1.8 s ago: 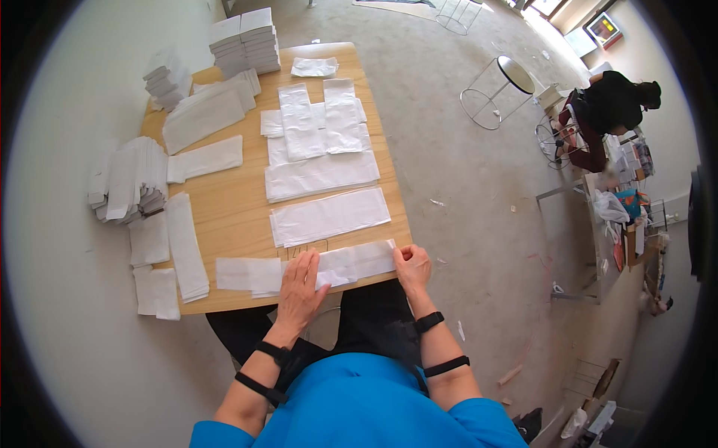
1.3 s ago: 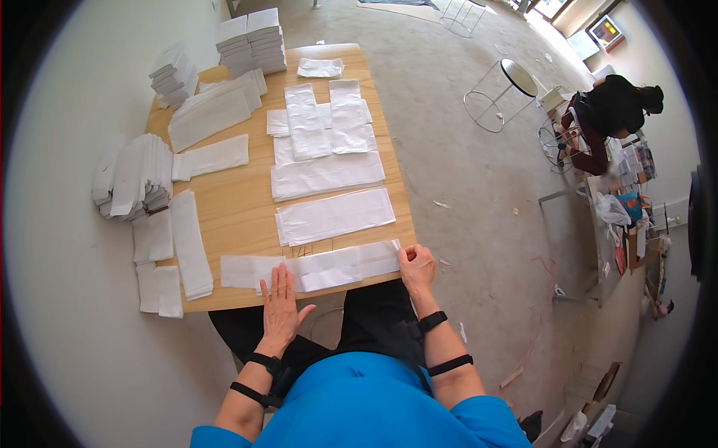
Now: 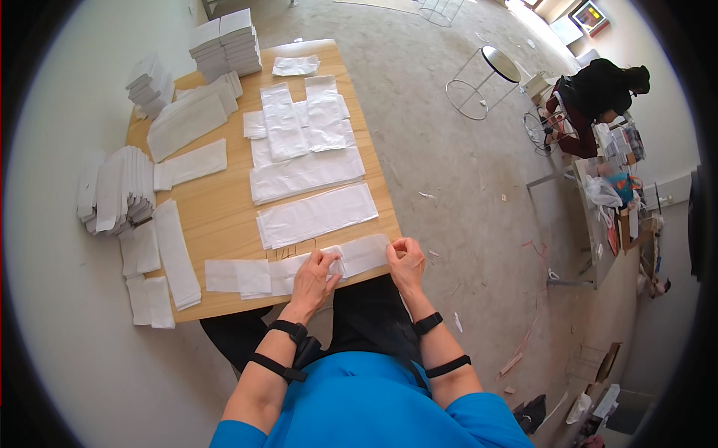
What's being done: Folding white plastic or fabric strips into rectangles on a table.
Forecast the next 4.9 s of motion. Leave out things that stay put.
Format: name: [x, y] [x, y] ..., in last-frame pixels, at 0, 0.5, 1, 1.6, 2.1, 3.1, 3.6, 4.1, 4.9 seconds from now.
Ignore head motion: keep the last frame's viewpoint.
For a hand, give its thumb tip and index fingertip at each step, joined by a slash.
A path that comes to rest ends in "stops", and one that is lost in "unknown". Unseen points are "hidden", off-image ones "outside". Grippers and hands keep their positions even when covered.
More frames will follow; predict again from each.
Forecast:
white folded plastic strip: [298, 271] [284, 272] [282, 273] [278, 272] [275, 274] [279, 273] [276, 273] [286, 276] [332, 260]
left hand: [337, 276]/[337, 258] [309, 265]/[303, 257] [298, 267]/[282, 256] [289, 269]/[288, 264] [245, 278]/[243, 276] [286, 278]/[284, 277] [219, 279]/[207, 277] [269, 280]/[265, 281] [296, 304]/[283, 279]
right hand: [390, 246]/[395, 247] [317, 271]/[320, 258] [346, 255]/[351, 257] [344, 255]/[349, 259] [340, 260]/[340, 258] [339, 258]/[338, 255] [344, 255]/[341, 253] [309, 274]/[313, 265] [379, 247]/[379, 250]

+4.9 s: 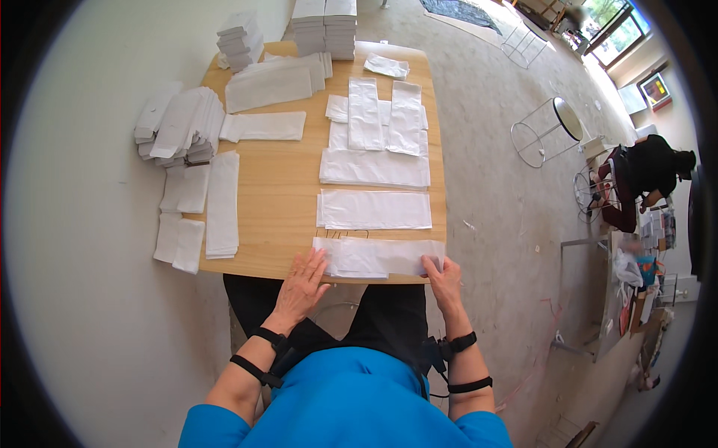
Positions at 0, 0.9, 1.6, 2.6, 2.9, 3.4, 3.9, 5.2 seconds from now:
left hand: [328, 287]/[324, 260] [318, 285]/[318, 267] [324, 273]/[318, 269] [334, 269]/[330, 267] [350, 271]/[351, 264] [341, 265]/[344, 255] [338, 266]/[341, 254] [342, 282]/[345, 233]
right hand: [424, 257]/[422, 260] [353, 258]/[351, 251] [351, 256]/[346, 253] [344, 254]/[345, 258] [374, 256]/[377, 263] [379, 256]/[382, 264] [395, 259]/[409, 248] [374, 280]/[374, 238]

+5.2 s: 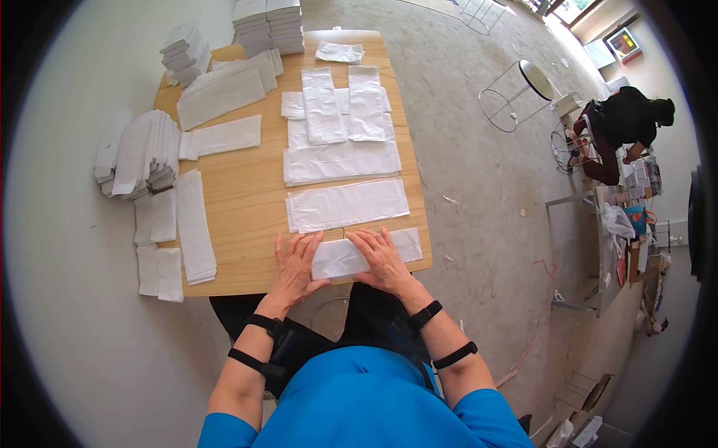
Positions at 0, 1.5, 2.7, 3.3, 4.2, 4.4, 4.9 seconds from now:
white folded plastic strip: [365, 252] [402, 251] stops
white plastic strip: [349, 204] [342, 205] [323, 241] [328, 258] [322, 285] [316, 281] [306, 255]
left hand: [327, 283]/[321, 234] [293, 204]/[285, 208] [244, 259]/[268, 243] [244, 279]/[265, 263] [279, 288]/[280, 279] [269, 282]/[272, 274] [261, 251]/[264, 246]
right hand: [359, 275]/[351, 233] [322, 209]/[327, 209] [392, 247]/[383, 235] [396, 278]/[385, 267] [374, 280]/[370, 277] [372, 276]/[370, 277] [361, 248]/[363, 244]

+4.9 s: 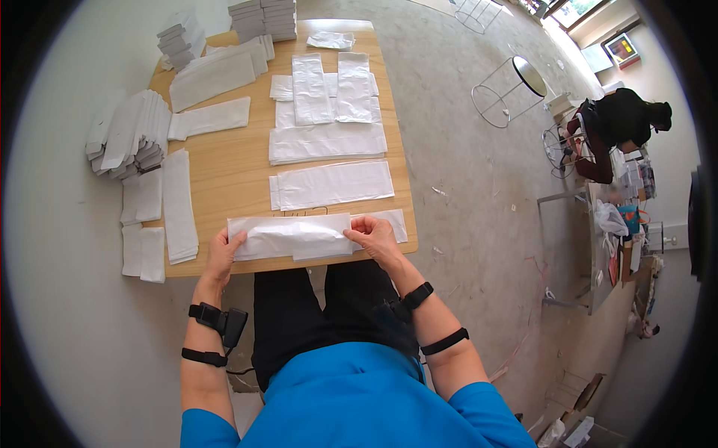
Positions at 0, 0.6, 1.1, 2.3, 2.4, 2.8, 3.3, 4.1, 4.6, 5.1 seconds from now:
left hand: [244, 231]/[247, 228] [246, 237]/[246, 233] [248, 233]/[242, 229] [333, 250]/[331, 245] [333, 248]/[331, 246] [331, 247]/[329, 245] [331, 247]/[329, 246] [332, 247]/[330, 246] [332, 251]/[330, 245] [335, 254]/[335, 246]
right hand: [345, 231]/[348, 227] [342, 231]/[349, 227] [343, 233]/[350, 230] [340, 248]/[344, 235] [340, 247]/[343, 234] [341, 250]/[345, 235] [342, 250]/[346, 235] [341, 248]/[348, 232] [345, 249]/[352, 237] [350, 252]/[356, 239]

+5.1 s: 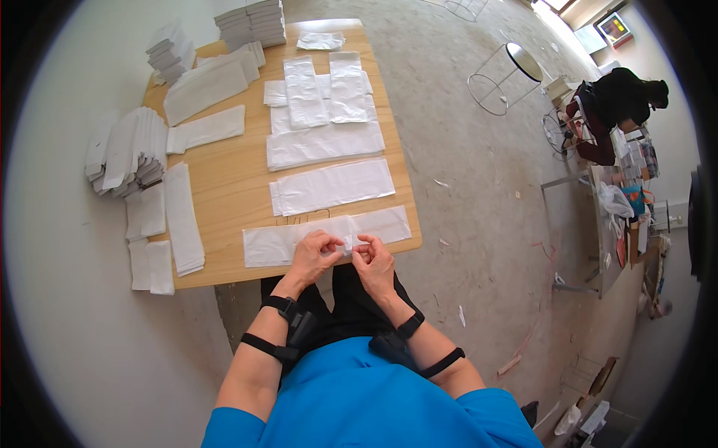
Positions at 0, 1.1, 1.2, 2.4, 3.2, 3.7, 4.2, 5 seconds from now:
white folded plastic strip: [381, 226] [381, 226] [381, 226] [381, 226] [353, 233] [370, 229] [369, 230] [329, 238]
white plastic strip: [295, 243] [294, 243] [294, 243] [293, 243] [260, 249] [274, 249] [272, 250] [256, 250]
left hand: [340, 255]/[340, 247] [343, 245]/[333, 243] [342, 244]/[333, 242] [331, 238]/[325, 241] [207, 265]/[208, 265] [346, 243]/[346, 237] [351, 252]/[347, 228] [308, 236]/[301, 231]
right hand: [355, 251]/[360, 238] [344, 247]/[351, 224] [343, 246]/[350, 223] [362, 237]/[372, 214] [352, 234]/[362, 217] [403, 225]/[411, 221] [400, 225]/[407, 221] [366, 229]/[370, 230]

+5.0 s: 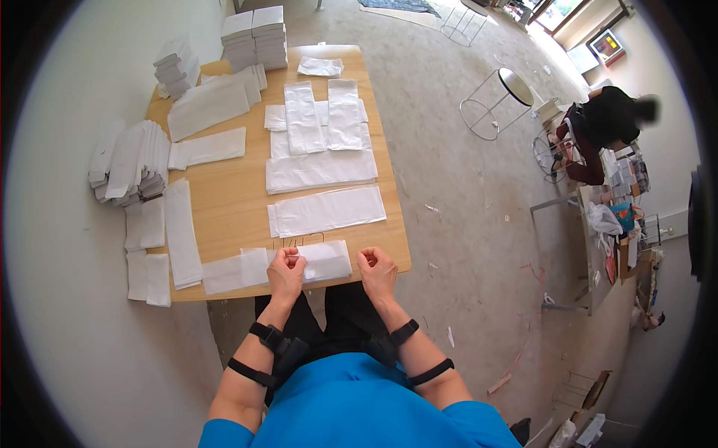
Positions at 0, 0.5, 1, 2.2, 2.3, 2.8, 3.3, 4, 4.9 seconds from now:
white plastic strip: [252, 269] [251, 271] [253, 270] [296, 267] [311, 265] [336, 259] [336, 260] [333, 260] [321, 261]
left hand: [303, 257]/[296, 253] [302, 260]/[289, 246] [313, 271]/[314, 264] [310, 292]/[299, 272] [295, 287]/[279, 258] [299, 289]/[289, 258] [300, 291]/[289, 261] [288, 290]/[283, 275] [253, 281]/[249, 278]
right hand: [359, 252]/[362, 253] [345, 253]/[351, 256] [345, 254]/[346, 255] [344, 255]/[341, 260] [365, 251]/[363, 257] [397, 243]/[394, 250] [398, 245]/[405, 245] [312, 259]/[311, 255] [314, 259]/[313, 255]

